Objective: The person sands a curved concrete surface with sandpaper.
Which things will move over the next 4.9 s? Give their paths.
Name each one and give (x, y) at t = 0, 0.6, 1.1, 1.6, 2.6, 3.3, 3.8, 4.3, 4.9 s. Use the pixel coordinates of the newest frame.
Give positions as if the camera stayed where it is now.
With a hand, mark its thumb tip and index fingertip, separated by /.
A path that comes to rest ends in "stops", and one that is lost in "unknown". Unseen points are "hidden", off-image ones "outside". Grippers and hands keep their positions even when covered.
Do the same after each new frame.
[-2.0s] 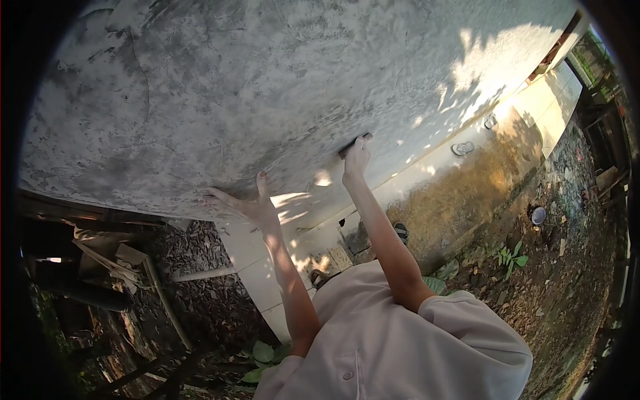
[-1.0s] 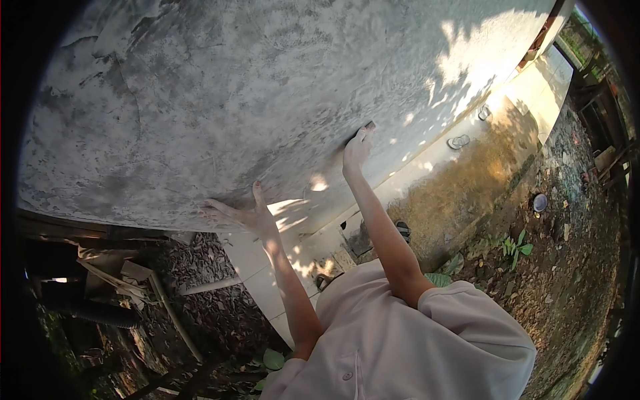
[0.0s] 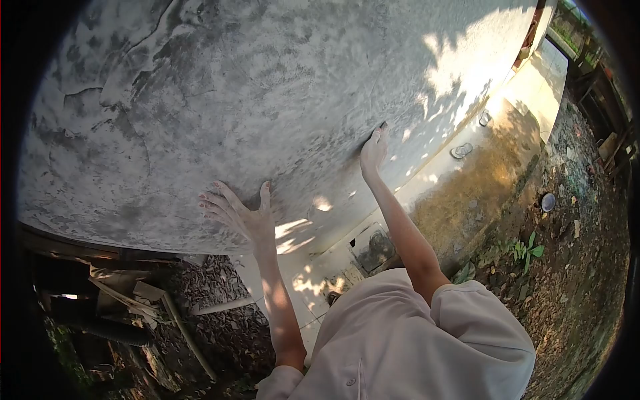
folded piece of sandpaper: (377, 135) (372, 74) outside hidden hidden hidden hidden hidden hidden
left hand: (268, 183)/(213, 181) (260, 170)/(207, 162) (184, 149)/(134, 129) unknown
right hand: (378, 128)/(387, 123) (363, 84)/(374, 60) outside unknown

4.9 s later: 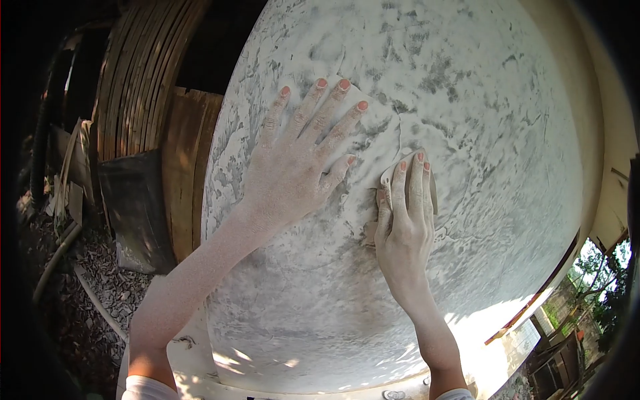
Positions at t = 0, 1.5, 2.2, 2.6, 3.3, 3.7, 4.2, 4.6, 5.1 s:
folded piece of sandpaper: (408, 184) (413, 184) (411, 188) (411, 189) (408, 191) (413, 186) (424, 183) (412, 187) (414, 180)
right hand: (385, 194)/(401, 165) (390, 188)/(409, 154) (389, 190)/(407, 157) (385, 198)/(406, 163) (384, 199)/(402, 166) (387, 196)/(408, 161) (398, 191)/(418, 161) (385, 197)/(405, 162) (391, 189)/(406, 152)

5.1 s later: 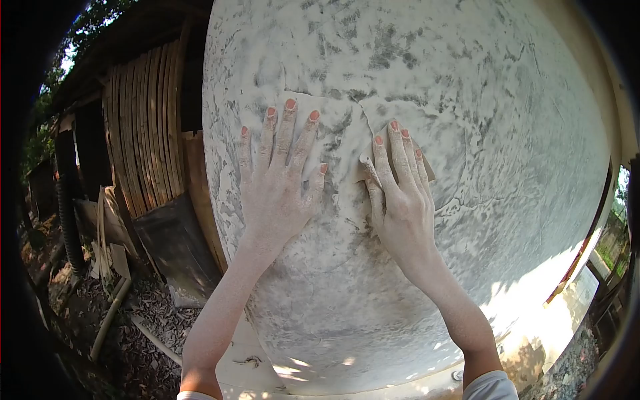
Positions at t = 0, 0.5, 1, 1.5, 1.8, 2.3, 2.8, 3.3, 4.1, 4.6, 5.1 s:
folded piece of sandpaper: (396, 161) (402, 144) (375, 187) (386, 156) (382, 183) (381, 153) (366, 166) (357, 167) (372, 141) (387, 127) (355, 181)
right hand: (377, 176)/(377, 137) (379, 158)/(381, 117) (358, 198)/(360, 159) (367, 166)/(368, 131) (366, 195)/(366, 159) (359, 166)/(364, 127) (350, 179)/(348, 140) (347, 180)/(338, 147) (357, 169)/(343, 133) (372, 152)/(363, 112) (346, 204)/(324, 175)

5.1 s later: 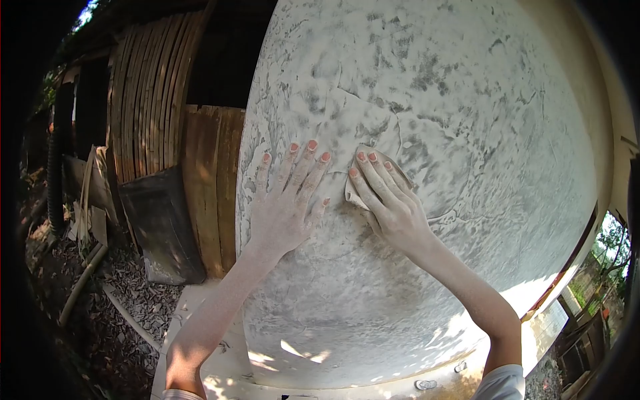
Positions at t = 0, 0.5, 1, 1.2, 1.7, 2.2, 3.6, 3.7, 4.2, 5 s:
folded piece of sandpaper: (379, 180) (397, 135) (392, 124) (364, 164) (390, 137) (352, 177) (332, 173) (340, 156) (367, 108) (345, 117)
right hand: (366, 198)/(355, 169) (378, 156)/(373, 121) (372, 148)/(372, 111) (357, 179)/(343, 146) (375, 158)/(372, 123) (343, 198)/(328, 169) (322, 198)/(305, 170) (333, 180)/(317, 151) (341, 142)/(337, 107) (324, 141)/(325, 102)

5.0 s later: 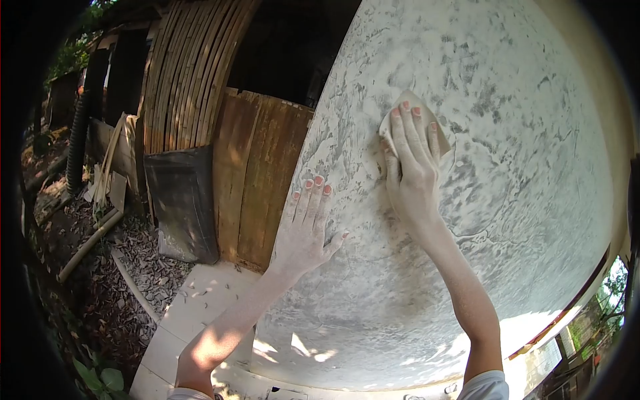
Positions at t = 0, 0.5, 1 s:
folded piece of sandpaper: (413, 128) (341, 174) (371, 125)
right hand: (389, 147)/(397, 111) (335, 193)/(324, 163) (357, 150)/(352, 111)

